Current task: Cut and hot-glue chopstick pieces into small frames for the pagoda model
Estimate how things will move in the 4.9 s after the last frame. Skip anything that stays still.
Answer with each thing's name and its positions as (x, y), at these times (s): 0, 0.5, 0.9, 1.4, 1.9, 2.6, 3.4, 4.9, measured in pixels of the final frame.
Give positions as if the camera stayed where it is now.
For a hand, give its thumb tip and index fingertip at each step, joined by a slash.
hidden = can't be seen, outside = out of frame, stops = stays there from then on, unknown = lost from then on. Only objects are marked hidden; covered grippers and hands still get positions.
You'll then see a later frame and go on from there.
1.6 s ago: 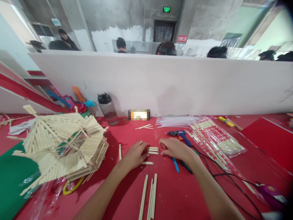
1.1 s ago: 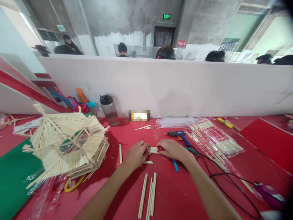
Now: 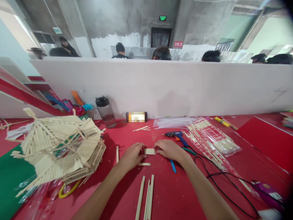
short pair of chopstick pieces: (144, 164) (144, 164) (144, 164) (144, 166) (148, 162) (150, 156) stops
left hand: (145, 155)/(146, 150) (142, 154)/(143, 154) (141, 153)/(144, 154) (140, 166)/(140, 164) (147, 162)/(144, 164) (144, 157)/(142, 156) (143, 157)/(143, 156) (137, 126)/(134, 119)
right hand: (157, 153)/(156, 150) (157, 152)/(157, 151) (157, 151)/(157, 151) (159, 149)/(159, 150) (159, 159)/(158, 157) (156, 159)/(157, 156) (158, 156)/(159, 155) (161, 150)/(160, 151)

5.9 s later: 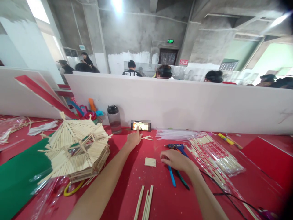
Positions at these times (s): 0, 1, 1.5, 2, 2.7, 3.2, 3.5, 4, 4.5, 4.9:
left hand: (141, 134)/(138, 127) (148, 165)/(149, 160) (147, 165)/(148, 162) (146, 164)/(146, 160) (145, 160)/(145, 158) (144, 161)/(145, 160) (144, 161)/(144, 160) (144, 161)/(145, 160) (144, 161)/(144, 160) (143, 158)/(143, 157)
right hand: (163, 160)/(162, 161) (153, 168)/(151, 161) (152, 168)/(152, 162) (149, 165)/(149, 160) stops

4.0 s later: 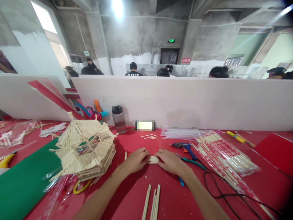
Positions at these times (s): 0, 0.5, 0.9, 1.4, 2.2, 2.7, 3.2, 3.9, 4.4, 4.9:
longer pair of chopstick pieces: (125, 156) (125, 156) (125, 156) (125, 156) (125, 156) (125, 156) (125, 156) (129, 167) (130, 162) (133, 170)
left hand: (150, 160)/(151, 159) (150, 159)/(150, 159) (149, 157)/(149, 155) (138, 136)/(139, 128) (138, 135)/(140, 125) (138, 135)/(140, 125) (126, 148)/(128, 146) (131, 158)/(127, 162) (132, 154)/(131, 155) (136, 165)/(135, 165)

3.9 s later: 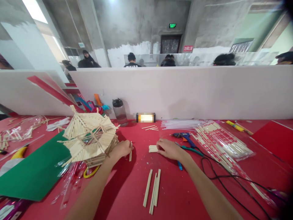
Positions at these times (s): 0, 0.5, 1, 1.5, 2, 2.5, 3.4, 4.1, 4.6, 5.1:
bunch of short chopstick pieces: (153, 148) (152, 147) (149, 146) (144, 142) stops
short pair of chopstick pieces: (153, 151) (153, 151) (153, 151) (151, 155) (149, 151) (148, 153) (150, 151) (148, 153) stops
left hand: (133, 147)/(129, 151) (134, 144)/(132, 145) (138, 153)/(137, 154) (143, 155)/(139, 156) (142, 158)/(139, 159) (142, 158)/(140, 160) (142, 157)/(139, 161) (142, 157)/(140, 160) (143, 157)/(140, 159) (142, 154)/(141, 156)
right hand: (159, 152)/(159, 150) (158, 152)/(159, 150) (157, 152)/(157, 151) (155, 155)/(155, 154) (151, 153)/(151, 153) (149, 153)/(150, 154) (152, 152)/(152, 152) (150, 153)/(149, 154) stops

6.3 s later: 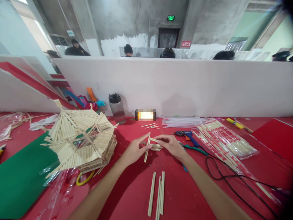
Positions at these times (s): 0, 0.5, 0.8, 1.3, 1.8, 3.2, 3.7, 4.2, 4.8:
right hand: (157, 141)/(154, 140) (162, 138)/(157, 137) (162, 138)/(157, 137) (161, 139)/(157, 137) (161, 140)/(157, 138) (160, 139)/(156, 138) (159, 139)/(155, 139) (160, 140)/(156, 139) (157, 140)/(155, 140)

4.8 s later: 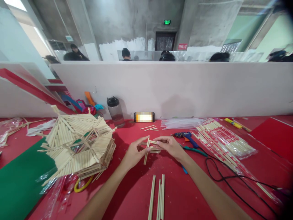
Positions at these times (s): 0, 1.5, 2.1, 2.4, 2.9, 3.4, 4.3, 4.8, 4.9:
short pair of chopstick pieces: (154, 142) (155, 144) (156, 142) (156, 143) (155, 144) (155, 145) (150, 165) stops
left hand: (151, 148)/(149, 137) (152, 150)/(150, 138) (152, 149)/(149, 137) (151, 149)/(149, 137) (150, 149)/(149, 137) (148, 148)/(148, 138) (146, 146)/(147, 140) (147, 148)/(146, 145) (146, 148)/(146, 144)
right hand: (156, 143)/(154, 142) (156, 144)/(154, 144) (159, 145)/(154, 141) (158, 145)/(153, 142) (156, 147)/(153, 144) (153, 147)/(153, 148) (160, 153)/(160, 149) (184, 158)/(184, 147) (185, 157)/(185, 150)

